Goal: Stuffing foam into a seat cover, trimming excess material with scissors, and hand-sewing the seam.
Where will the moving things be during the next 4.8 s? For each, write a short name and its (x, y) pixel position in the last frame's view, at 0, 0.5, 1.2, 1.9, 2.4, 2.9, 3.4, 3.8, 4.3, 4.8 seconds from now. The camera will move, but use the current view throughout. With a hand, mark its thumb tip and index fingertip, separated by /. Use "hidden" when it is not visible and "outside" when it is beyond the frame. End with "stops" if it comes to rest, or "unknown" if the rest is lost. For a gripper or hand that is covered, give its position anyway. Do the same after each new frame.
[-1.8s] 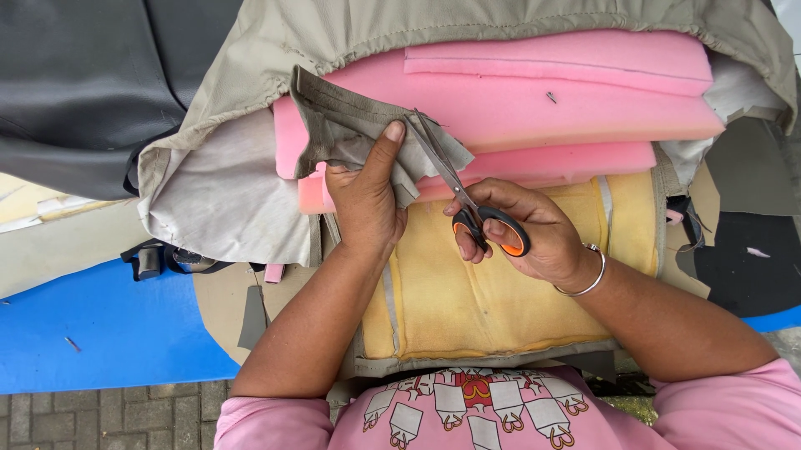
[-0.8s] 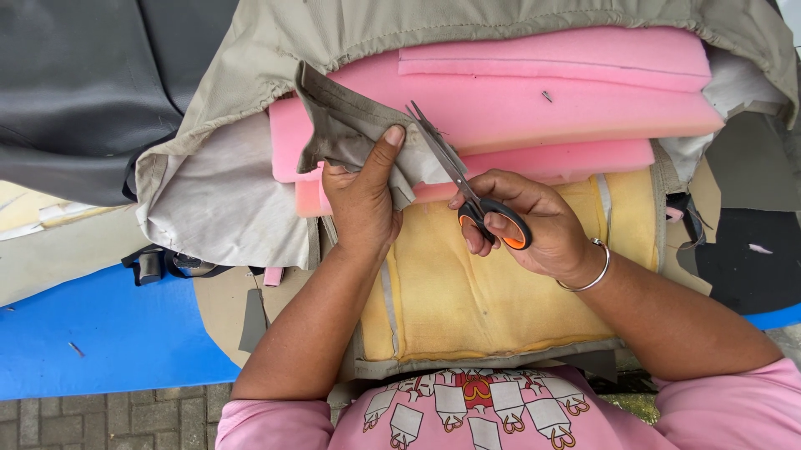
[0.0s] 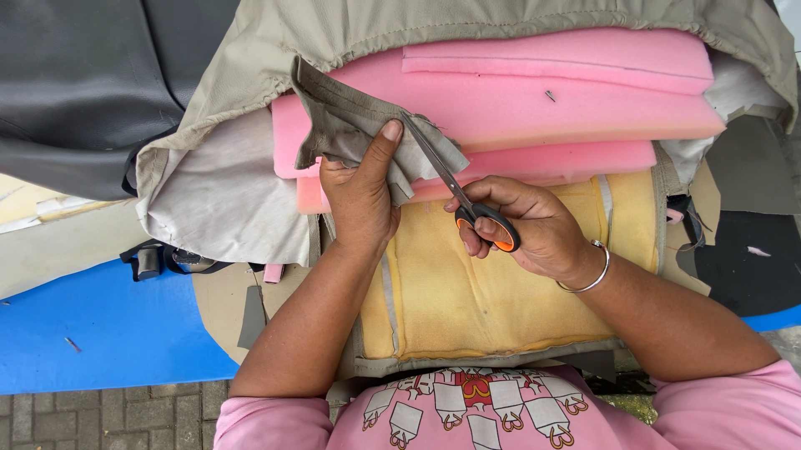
black and orange scissors: (463, 200) (466, 199) (502, 160) (459, 236) (442, 249) (446, 286) stops
grey fabric scrap: (363, 126) (363, 126) (430, 137) (413, 282) stops
beige seat cover: (423, 25) (423, 25) (423, 25) (423, 25) (423, 25) (423, 25) (423, 25) (423, 25) (423, 25) outside
long wide pink foam sheet: (498, 109) (498, 109) (498, 109) (498, 109) (489, 115) (474, 98) (468, 78) (444, 82) (433, 113) (409, 58)
narrow pink foam strip: (556, 58) (556, 58) (556, 58) (556, 58) (556, 58) (527, 52) (530, 22) outside (548, 48) outside
left hand: (398, 121)/(368, 106) (399, 124)/(371, 109) (452, 165)/(435, 149) (355, 155)/(343, 128) (361, 129)/(332, 87) (329, 100)/(297, 82) (343, 80)/(323, 23) (272, 111)/(245, 50) (245, 141)/(220, 99) (387, 169)/(387, 140)
right hand: (474, 223)/(452, 205) (479, 221)/(454, 203) (507, 190)/(495, 157) (463, 223)/(448, 209) (470, 259)/(445, 224) (532, 91)/(515, 28) (536, 39)/outside outside (523, 82)/(508, 21) (532, 53)/(471, 14)

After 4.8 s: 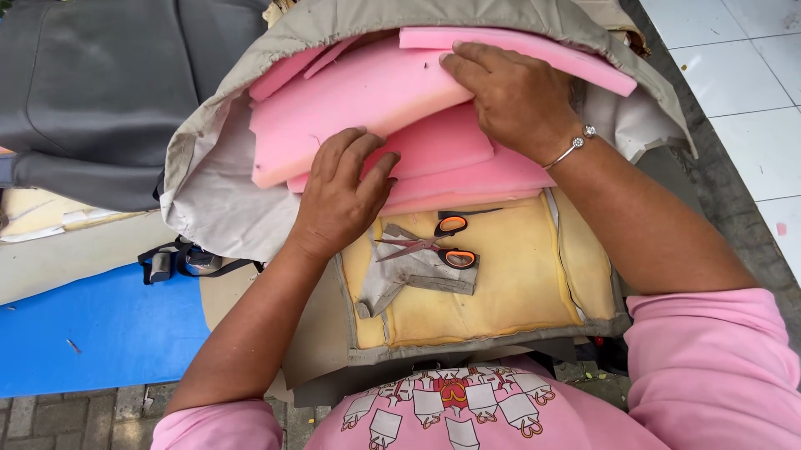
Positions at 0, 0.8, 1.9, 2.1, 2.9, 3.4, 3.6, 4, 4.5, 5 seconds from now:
black and orange scissors: (431, 244) (431, 244) (431, 244) (431, 244) (414, 209) (438, 243) (438, 243) (438, 243) (438, 243) (432, 251)
beige seat cover: (407, 18) outside hidden hidden (452, 54) (473, 28) (469, 33) (437, 56) (434, 69) (434, 69)
long wide pink foam sheet: (400, 98) (423, 24) hidden hidden (418, 125) (435, 133) (407, 140) (407, 148) (436, 135) (436, 135)
narrow pink foam strip: (519, 48) (519, 22) hidden hidden (511, 92) (511, 92) (516, 102) (529, 99) (513, 94) (513, 94)
small pink foam sheet: (425, 148) (392, 151) (389, 92) (392, 92) hidden hidden hidden hidden hidden hidden
broad pink foam sheet: (463, 184) (501, 132) (496, 93) (452, 123) (380, 186) stops
left hand: (384, 171)/(386, 145) (323, 51)/(336, 25) unknown
right hand: (486, 92)/(443, 65) (450, 216)/(419, 155) (457, 133)/(426, 104) (456, 114)/(429, 90) (426, 253)/(406, 201) (435, 192)/(428, 143) (429, 141)/(421, 91) (428, 129)/(430, 111) (450, 283)/(433, 219) (438, 291)/(419, 254)

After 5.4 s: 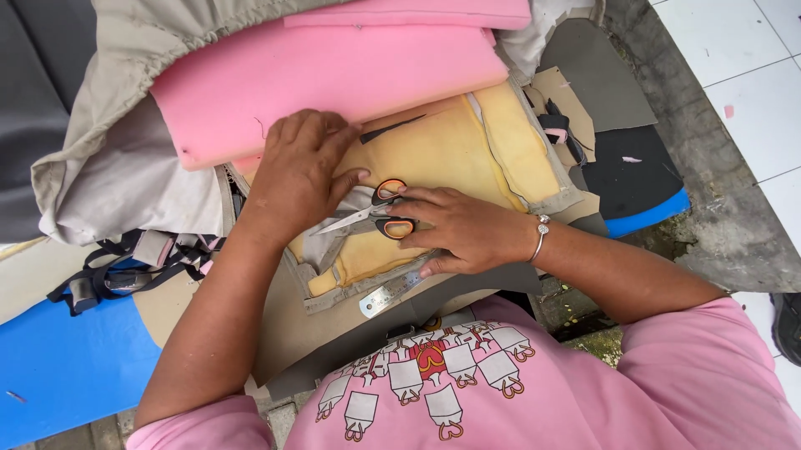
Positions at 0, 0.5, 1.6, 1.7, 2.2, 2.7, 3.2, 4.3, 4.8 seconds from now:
black and orange scissors: (370, 212) (356, 213) (225, 268) (272, 266) (297, 265) stops
grey fabric scrap: (335, 231) (362, 212) (232, 266) (279, 261) (308, 260) stops
beige seat cover: (188, 25) (188, 25) hidden hidden hidden (349, 73) (357, 73) (337, 58) (328, 43)
sewing needle with thread: hidden hidden hidden hidden hidden hidden hidden (514, 75) (434, 33)
left hand: (363, 178)/(355, 134) (333, 234)/(336, 209) (223, 298)/(210, 261) (266, 290)/(255, 247) (294, 169)/(274, 130) (314, 63)/(300, 34) (319, 65)/(306, 33) (314, 69)/(302, 34) (311, 56)/(293, 2)
right hand: (420, 271)/(408, 245) (405, 257)/(381, 189) unknown

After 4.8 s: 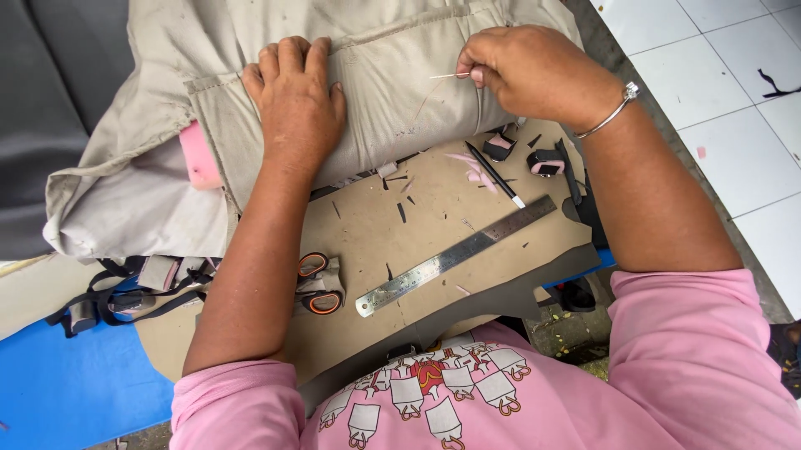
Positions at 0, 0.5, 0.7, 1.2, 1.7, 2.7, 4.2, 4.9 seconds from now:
beige seat cover: (357, 81) (325, 86) (327, 86) (337, 77) (336, 82) (315, 78) (318, 72) (319, 64)
sewing needle with thread: (451, 76) (371, 56) (392, 77) outside (390, 35) (305, 54) (262, 51) (273, 67)
left hand: (335, 91)/(324, 43) (382, 111)/(380, 114) (342, 80)/(346, 86) (339, 97)/(341, 100) (333, 83)/(315, 54) (297, 82)/(268, 63) (278, 65)/(277, 64) (279, 87)/(271, 78)
right hand: (481, 74)/(468, 76) (410, 55)/(388, 56) (416, 77)/(401, 77) outside (406, 37)/(386, 32) (327, 61)/(314, 61) (288, 58)/(278, 58) (286, 48)/(277, 55)

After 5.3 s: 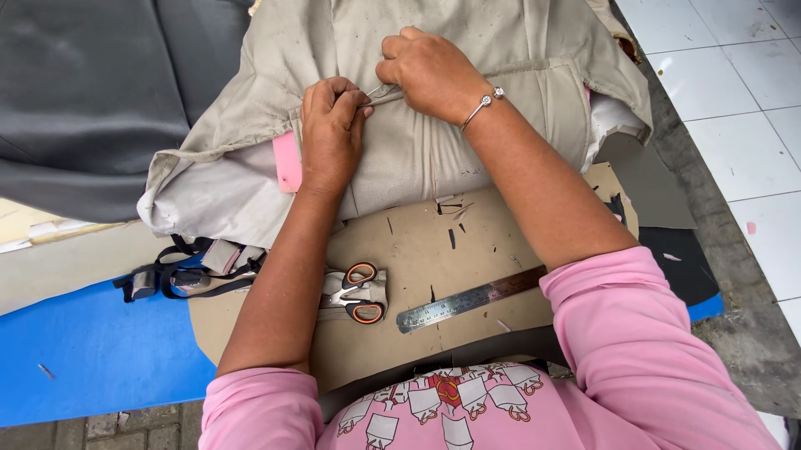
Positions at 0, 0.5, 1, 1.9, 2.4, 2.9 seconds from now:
sewing needle with thread: (379, 91) (368, 103) (373, 64) hidden hidden (426, 47)
left hand: (365, 105)/(363, 99) (373, 109)/(329, 82) (397, 99)/(386, 94) (400, 99)/(389, 97) (398, 101)/(389, 99) (399, 106)/(388, 103)
right hand: (407, 73)/(399, 83) (381, 101)/(377, 98) (377, 75)/(379, 78) unknown

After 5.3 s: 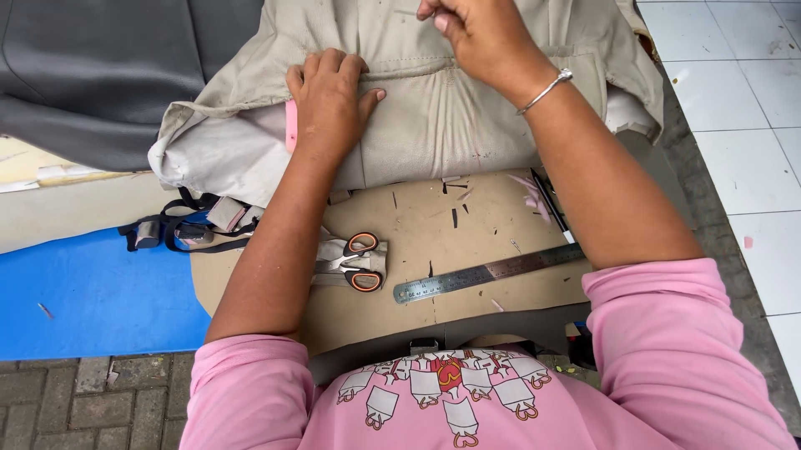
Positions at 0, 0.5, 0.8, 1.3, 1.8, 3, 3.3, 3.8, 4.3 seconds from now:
sewing needle with thread: (411, 14) (385, 77) (378, 79) (364, 78) (363, 77) (341, 71) (331, 68) (327, 62) (344, 32)
left hand: (381, 95)/(362, 73) (367, 88)/(366, 83) (367, 95)/(340, 83) (366, 97)/(323, 64) (361, 100)/(333, 81) (333, 89)/(301, 63) (340, 75)/(334, 71) (344, 71)/(339, 73) (367, 87)/(351, 74)
right hand: (438, 18)/(422, 13) (412, 71)/(398, 76) (402, 69)/(391, 76) (388, 75)/(377, 78) (387, 75)/(378, 77) (373, 71)/(361, 74) (352, 77)/(347, 70) (341, 71)/(339, 47) (341, 45)/(347, 50)

